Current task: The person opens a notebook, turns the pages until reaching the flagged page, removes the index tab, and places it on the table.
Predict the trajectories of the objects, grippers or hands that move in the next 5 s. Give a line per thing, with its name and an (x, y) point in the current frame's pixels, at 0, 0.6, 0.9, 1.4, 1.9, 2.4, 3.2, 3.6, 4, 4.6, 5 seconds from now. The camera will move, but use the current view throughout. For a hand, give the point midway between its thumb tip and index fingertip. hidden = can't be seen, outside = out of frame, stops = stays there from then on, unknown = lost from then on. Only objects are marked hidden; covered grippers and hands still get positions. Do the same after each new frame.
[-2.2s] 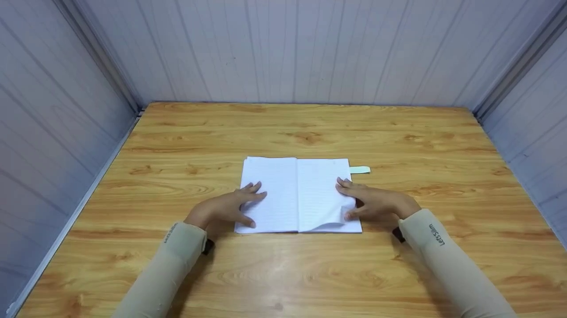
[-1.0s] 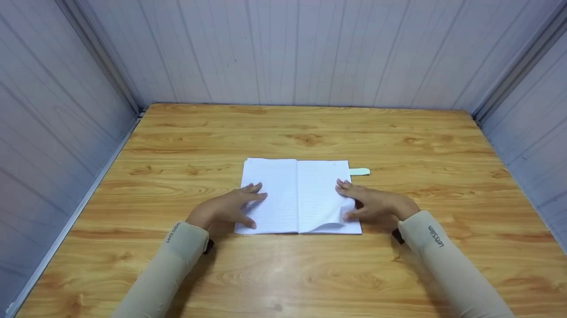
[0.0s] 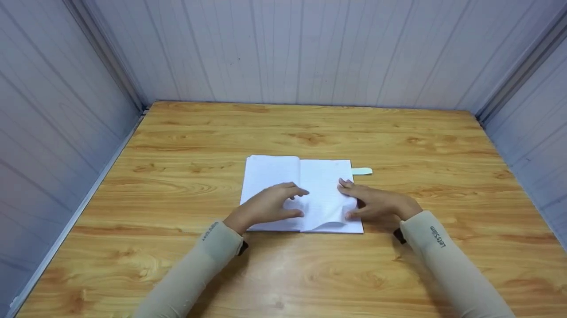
left hand: (303, 203) (329, 212) (334, 214) (336, 217) (331, 214) (329, 209) (314, 180) (302, 176) (290, 175) (275, 175) (274, 181)

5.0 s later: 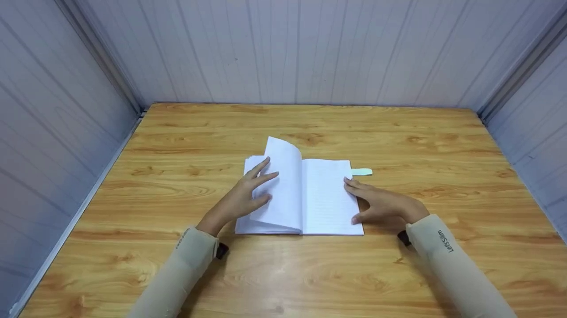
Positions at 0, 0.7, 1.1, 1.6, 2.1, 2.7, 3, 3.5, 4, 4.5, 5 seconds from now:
left hand: (272, 183) (270, 201) (264, 206) stops

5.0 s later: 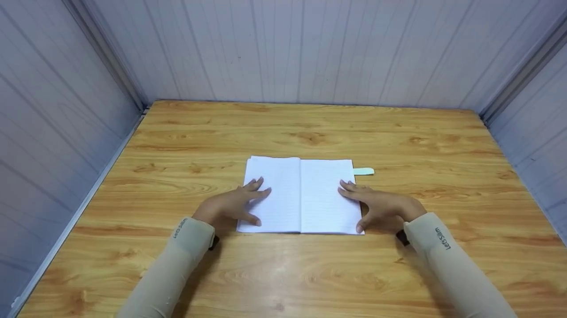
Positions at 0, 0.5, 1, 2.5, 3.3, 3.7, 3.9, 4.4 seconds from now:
left hand: (263, 204) (263, 204) (263, 204) (319, 210) (337, 218) (335, 215) (334, 214) (332, 211)

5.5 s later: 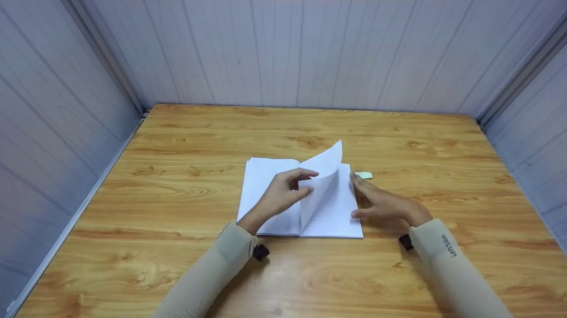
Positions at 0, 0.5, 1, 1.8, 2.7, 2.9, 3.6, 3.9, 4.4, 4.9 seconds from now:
left hand: (313, 181) (297, 179) (280, 179) (267, 183) (271, 202) (271, 204) (261, 210) unknown

